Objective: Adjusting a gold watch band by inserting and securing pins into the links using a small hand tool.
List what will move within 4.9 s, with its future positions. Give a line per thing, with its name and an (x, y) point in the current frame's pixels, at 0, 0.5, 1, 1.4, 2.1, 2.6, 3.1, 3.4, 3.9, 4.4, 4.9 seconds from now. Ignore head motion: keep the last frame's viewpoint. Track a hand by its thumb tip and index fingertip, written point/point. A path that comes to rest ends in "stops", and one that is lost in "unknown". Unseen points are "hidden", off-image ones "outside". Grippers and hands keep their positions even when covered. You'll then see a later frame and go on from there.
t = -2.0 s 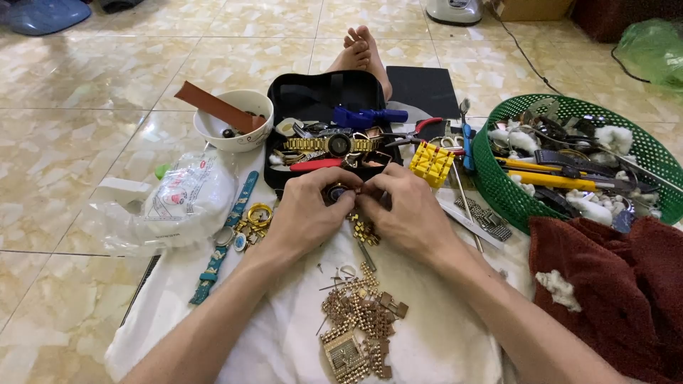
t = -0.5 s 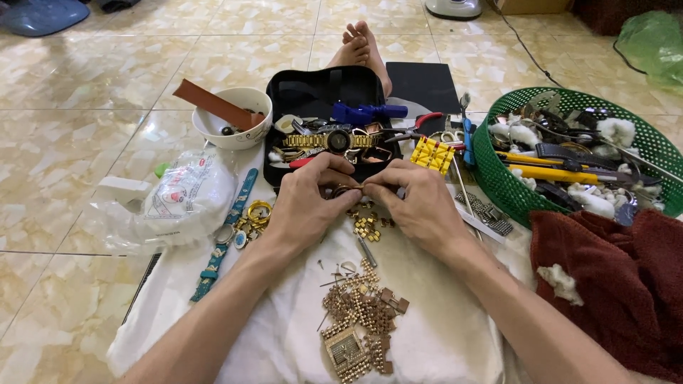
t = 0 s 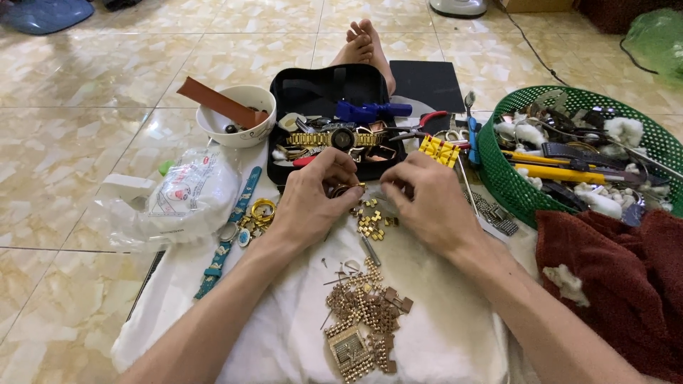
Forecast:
right hand: (386, 184)/(382, 183) (388, 200)/(388, 201) (383, 194)/(384, 198) (390, 177)/(383, 172) (380, 178)/(364, 173) (372, 178)/(372, 153) (368, 182)/(371, 158) (366, 184)/(365, 162) (371, 192)/(359, 171) (372, 192)/(358, 183) (387, 187)/(378, 180)

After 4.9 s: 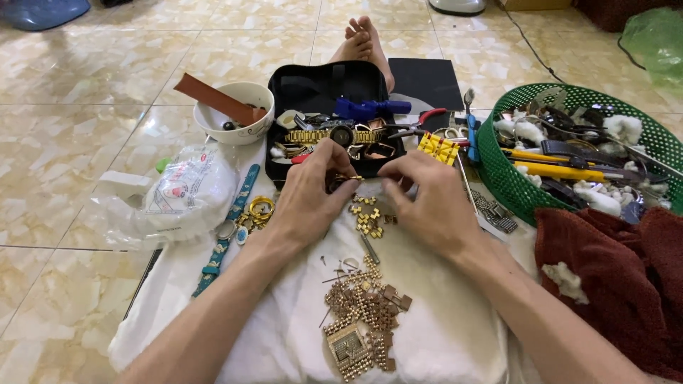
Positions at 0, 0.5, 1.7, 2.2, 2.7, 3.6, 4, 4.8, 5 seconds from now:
gold watch with dark dial: (339, 182) (339, 184) (329, 174) (325, 171) (327, 172) (330, 178) stops
yellow watch band holder block: (439, 149) (428, 158) (374, 174) (366, 191) stops
left hand: (356, 186)/(350, 167) (358, 188)/(348, 171) (346, 170)/(338, 157) (342, 165)/(329, 154) (345, 165)/(335, 154) (351, 176)/(339, 163) (351, 182)/(342, 160) (348, 185)/(348, 170) (351, 180)/(351, 168)
right hand: (386, 184)/(377, 177) (417, 162)/(418, 141) (369, 192)/(367, 160) (360, 209)/(356, 177) (360, 213)/(356, 183) (364, 178)/(359, 167) (366, 177)/(359, 174) stops

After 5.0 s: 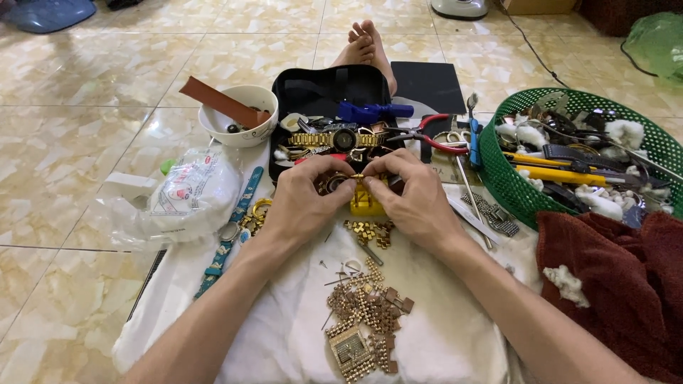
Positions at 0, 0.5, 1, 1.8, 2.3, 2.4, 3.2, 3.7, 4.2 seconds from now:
small watchmaker's hammer: (467, 189) (467, 189) hidden hidden (467, 171) (469, 171) (478, 167) (456, 175) (423, 172)
right hand: (371, 183)/(364, 177) (373, 182)/(365, 175) (407, 152)/(401, 151) (453, 176)/(463, 181) (467, 179)/(476, 183) (468, 176)/(478, 180) (481, 174)/(481, 162) (455, 184)/(455, 181) (434, 176)/(423, 173)

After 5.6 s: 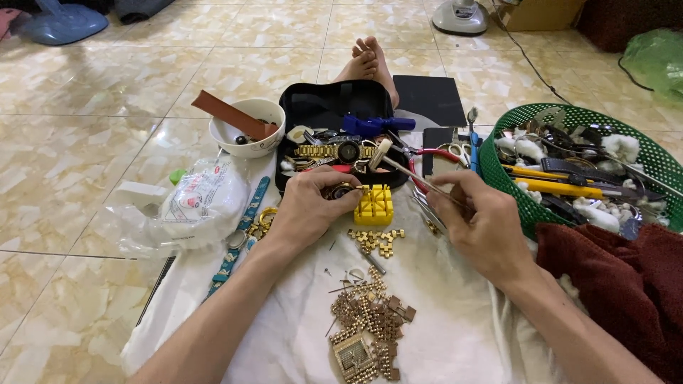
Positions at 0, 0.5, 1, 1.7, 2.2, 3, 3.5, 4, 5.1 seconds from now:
small watchmaker's hammer: (429, 186) (417, 193) (425, 190) (418, 196) stops
right hand: (432, 196)/(430, 187) (425, 196)/(418, 198) (430, 192)/(423, 193) (424, 205)/(417, 206) (422, 207)/(414, 206) (425, 203)/(417, 199) (426, 207)/(417, 209) stops

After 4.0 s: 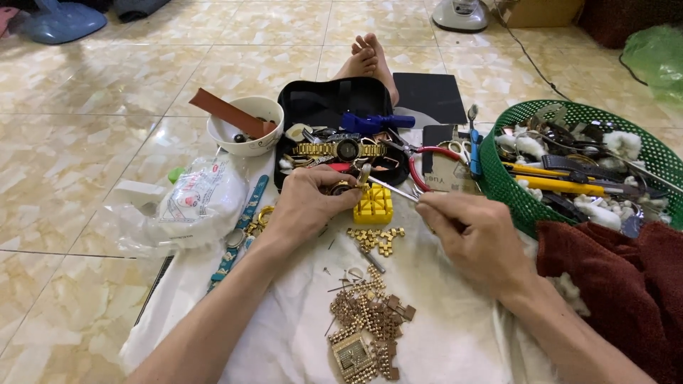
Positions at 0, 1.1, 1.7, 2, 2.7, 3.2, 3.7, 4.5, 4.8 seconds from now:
small watchmaker's hammer: (416, 199) (416, 195) (414, 197) (419, 193) (418, 194) (429, 180) (443, 189) (445, 188) (433, 180)
right hand: (422, 208)/(415, 204) (427, 207)/(415, 204) (423, 205)/(414, 200) (429, 202)/(420, 195) (429, 200)/(418, 195) (439, 188)/(428, 184) (449, 188)/(446, 187) (450, 199)/(442, 194) (450, 198)/(437, 188)

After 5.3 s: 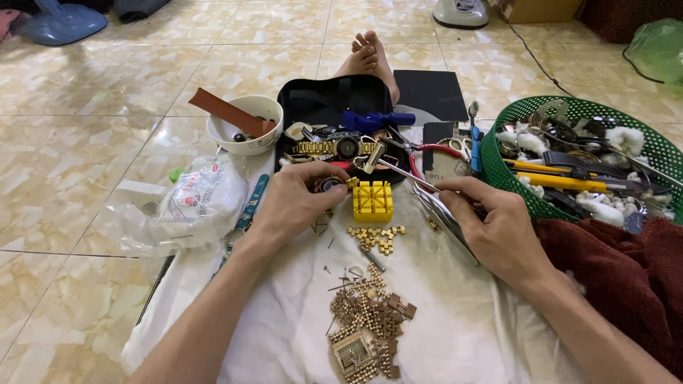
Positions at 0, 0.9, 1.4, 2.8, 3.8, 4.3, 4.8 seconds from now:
small watchmaker's hammer: (426, 185) (415, 183) (415, 185) (411, 191) (414, 185) (413, 182) (435, 166)
left hand: (341, 193)/(348, 179) (352, 187)/(348, 179) (354, 187)/(349, 181) stops
right hand: (447, 188)/(431, 184) (435, 198)/(421, 190) (437, 200)/(421, 193) (430, 205)/(416, 196) (429, 201)/(417, 193) (433, 201)/(418, 187) (451, 179)/(438, 168)

